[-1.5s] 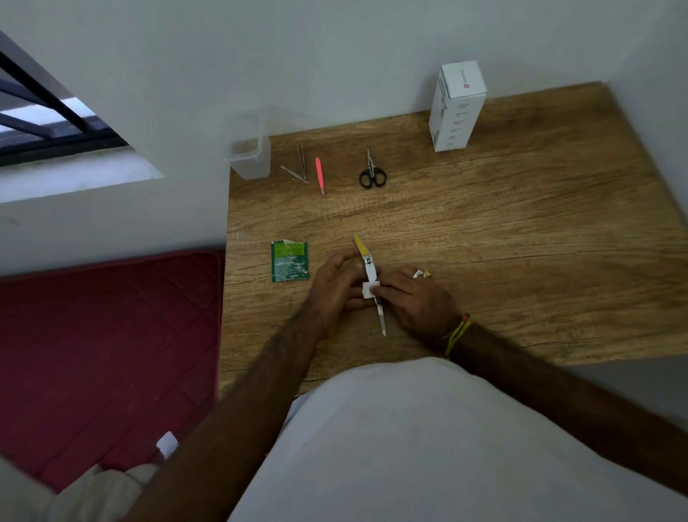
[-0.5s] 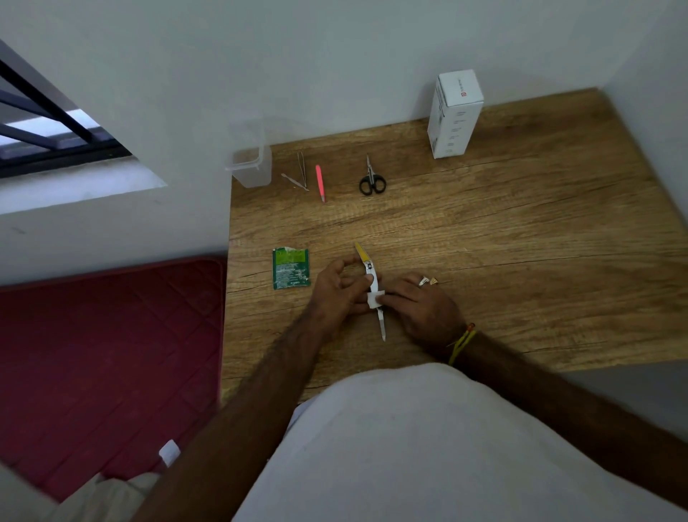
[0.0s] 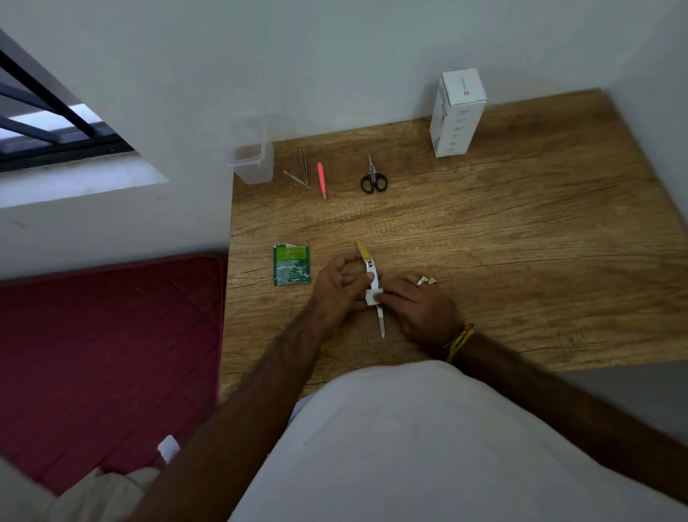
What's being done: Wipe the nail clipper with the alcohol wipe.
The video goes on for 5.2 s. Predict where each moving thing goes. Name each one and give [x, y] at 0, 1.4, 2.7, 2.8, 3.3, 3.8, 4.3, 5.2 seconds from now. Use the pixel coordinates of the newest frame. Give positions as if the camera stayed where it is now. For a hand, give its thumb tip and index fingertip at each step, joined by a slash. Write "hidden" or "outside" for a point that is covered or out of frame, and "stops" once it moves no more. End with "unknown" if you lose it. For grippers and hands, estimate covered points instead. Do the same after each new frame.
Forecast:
silver and yellow nail clipper: [374, 283] [368, 274] [369, 274] [369, 274] [369, 273] [368, 273] [353, 288] [375, 287]
small white alcohol wipe: [372, 297] [372, 302] [376, 318] [377, 321] [379, 321] [373, 303] [388, 256] [378, 243]
left hand: [373, 277]/[366, 258] [367, 270]/[360, 256] [366, 268]/[360, 253] [367, 269]/[360, 253] [368, 269]/[359, 254] [367, 269]/[358, 253] [358, 257]/[367, 256] [376, 273]/[386, 269]
right hand: [390, 299]/[380, 294] [389, 303]/[379, 295] [394, 324]/[383, 315] [393, 326]/[384, 318] [393, 317]/[382, 308] [389, 304]/[383, 296] [403, 263]/[398, 256] [392, 253]/[387, 246]

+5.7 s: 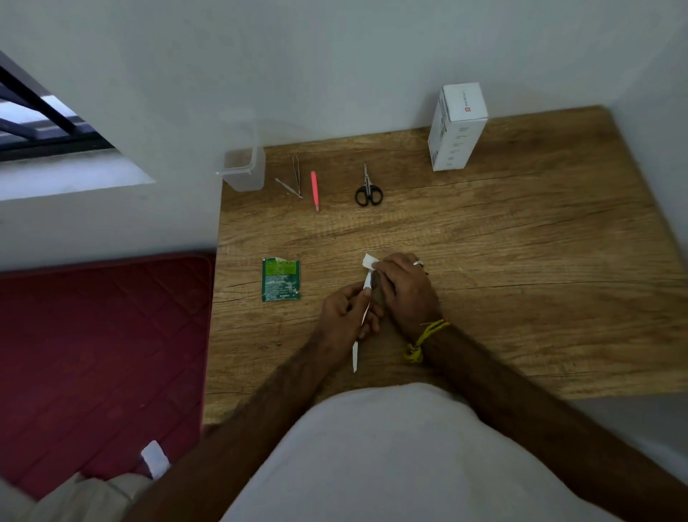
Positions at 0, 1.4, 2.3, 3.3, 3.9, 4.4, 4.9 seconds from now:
small white alcohol wipe: [370, 262] [371, 254] [369, 265] [364, 277] [366, 286] stops
left hand: [367, 291]/[377, 291] [369, 294]/[379, 290] [367, 298]/[379, 293] [367, 300]/[377, 300] [367, 301]/[376, 298] [368, 299]/[376, 296] [374, 307]/[382, 288]
right hand: [384, 271]/[378, 267] [387, 265]/[380, 257] [381, 277]/[374, 272] [380, 286]/[372, 280] [386, 291]/[374, 285] stops

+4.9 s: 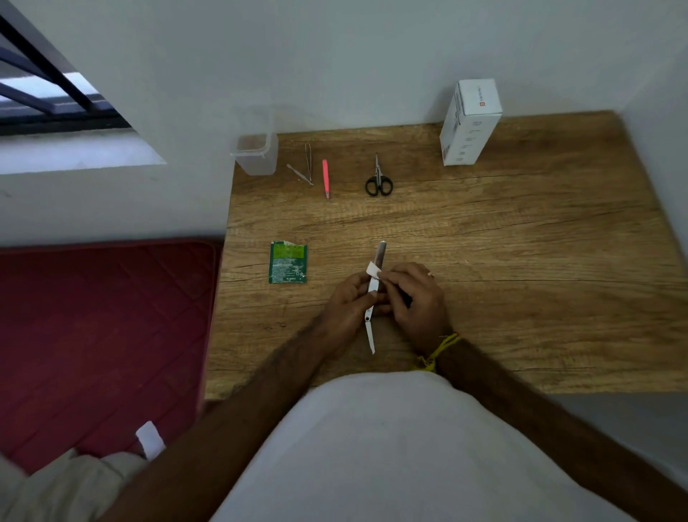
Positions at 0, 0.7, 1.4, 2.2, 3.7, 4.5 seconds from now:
small white alcohol wipe: [373, 270] [372, 276] [365, 282] [369, 283] [370, 296] [366, 304]
left hand: [378, 295]/[387, 276] [375, 292]/[386, 278] [374, 301]/[385, 282] [378, 309]/[384, 281] [355, 282]/[380, 278] [364, 282]/[382, 278]
right hand: [390, 283]/[383, 272] [388, 285]/[380, 274] [383, 289]/[375, 280] [380, 293]/[376, 282] [381, 305]/[376, 295] [380, 309]/[375, 301]

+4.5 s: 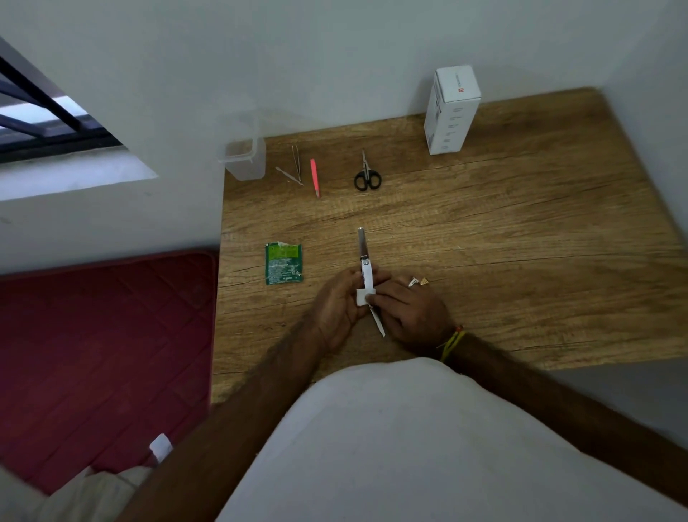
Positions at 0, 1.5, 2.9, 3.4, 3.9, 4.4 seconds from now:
silver and yellow nail clipper: [369, 282] [364, 264] stops
small white alcohol wipe: [363, 296] [368, 292] [372, 310] [376, 315] [377, 316] [375, 308]
left hand: [360, 275]/[378, 270] [360, 261]/[364, 256] stops
right hand: [378, 300]/[372, 293] [382, 301]/[378, 287] [384, 311]/[379, 303] [382, 315]/[381, 307] [382, 318]/[382, 310] [382, 310]/[379, 301]

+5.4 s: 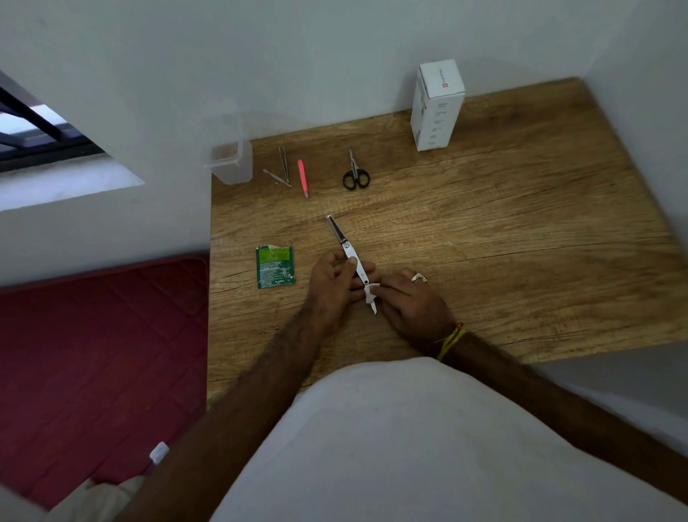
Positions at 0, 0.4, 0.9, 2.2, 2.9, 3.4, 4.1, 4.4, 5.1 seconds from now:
small white alcohol wipe: [370, 292] [379, 280] [377, 272] [383, 239] [373, 249] [369, 242] [355, 235] [363, 242] [353, 240]
left hand: [353, 260]/[356, 255] [354, 260]/[357, 256] [354, 261]/[356, 257] [360, 272]/[364, 261] [348, 269]/[368, 261] [354, 265]/[375, 263] [354, 263]/[365, 263] [361, 269]/[358, 243] [355, 272]/[344, 247]
right hand: [383, 295]/[375, 285] [393, 279]/[388, 269] [393, 275]/[384, 264] [394, 250]/[390, 236] [384, 259]/[383, 254] [375, 258]/[370, 250] [364, 232]/[363, 246] [374, 228]/[367, 241] [370, 224]/[361, 237]

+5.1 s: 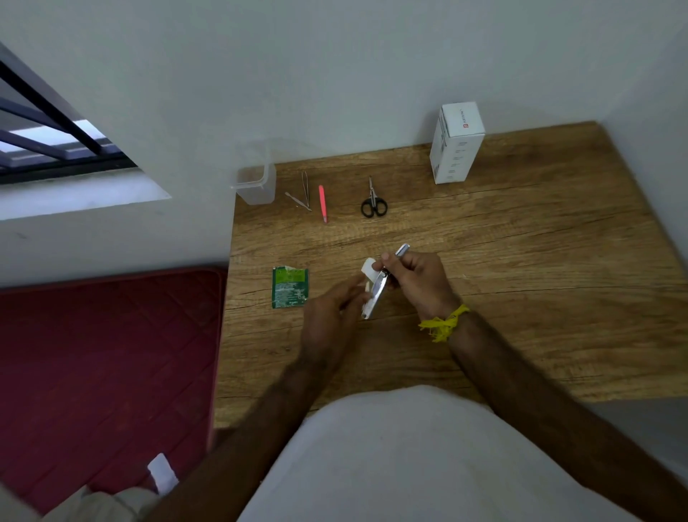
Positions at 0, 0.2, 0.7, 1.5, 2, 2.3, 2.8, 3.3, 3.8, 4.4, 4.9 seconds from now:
silver and yellow nail clipper: [381, 283] [379, 280] [377, 277] [362, 283] [355, 272] [351, 274] [352, 288] [354, 277] [348, 287] [351, 286] [295, 242]
small white alcohol wipe: [369, 268] [368, 267] [375, 261] [384, 291] [382, 286] [367, 292] [375, 257] [372, 262] [384, 264] [373, 262] [334, 232]
left hand: [369, 300]/[360, 274] [379, 306]/[376, 288] [368, 293]/[375, 297] [333, 296]/[348, 272] [333, 287]/[344, 265] [348, 284]/[358, 288] [357, 289]/[367, 290] [358, 284]/[370, 280] [348, 288]/[360, 285] [352, 297]/[349, 291] [291, 253]/[296, 252]
right hand: [386, 254]/[376, 265] [379, 253]/[373, 267] [381, 245]/[382, 265] [378, 277]/[389, 285] [379, 269]/[385, 276] [371, 280]/[374, 286] [373, 277]/[378, 276] [365, 283]/[371, 285] [381, 274]/[380, 272] [374, 265]/[379, 261] [329, 230]/[343, 239]

